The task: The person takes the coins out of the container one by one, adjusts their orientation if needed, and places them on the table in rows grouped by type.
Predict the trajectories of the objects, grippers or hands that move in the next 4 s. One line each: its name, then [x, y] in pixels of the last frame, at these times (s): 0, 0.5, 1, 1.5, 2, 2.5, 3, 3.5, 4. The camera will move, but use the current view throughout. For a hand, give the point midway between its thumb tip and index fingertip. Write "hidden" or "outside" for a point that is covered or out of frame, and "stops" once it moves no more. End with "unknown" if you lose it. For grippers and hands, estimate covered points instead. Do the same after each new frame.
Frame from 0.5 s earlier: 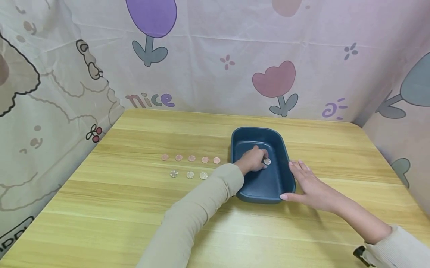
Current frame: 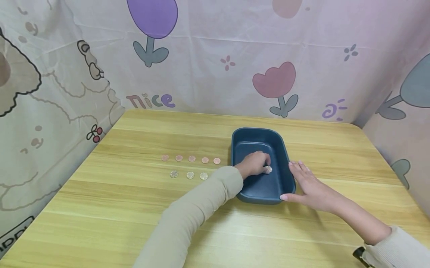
silver coin: [269, 169] [270, 178] [264, 176] [254, 166] [229, 161] [202, 162] [183, 164] [166, 168] [161, 171]
left hand: [266, 169] [266, 180] [259, 174] [248, 165] [223, 162] [194, 163] [174, 166] [156, 169] [150, 174]

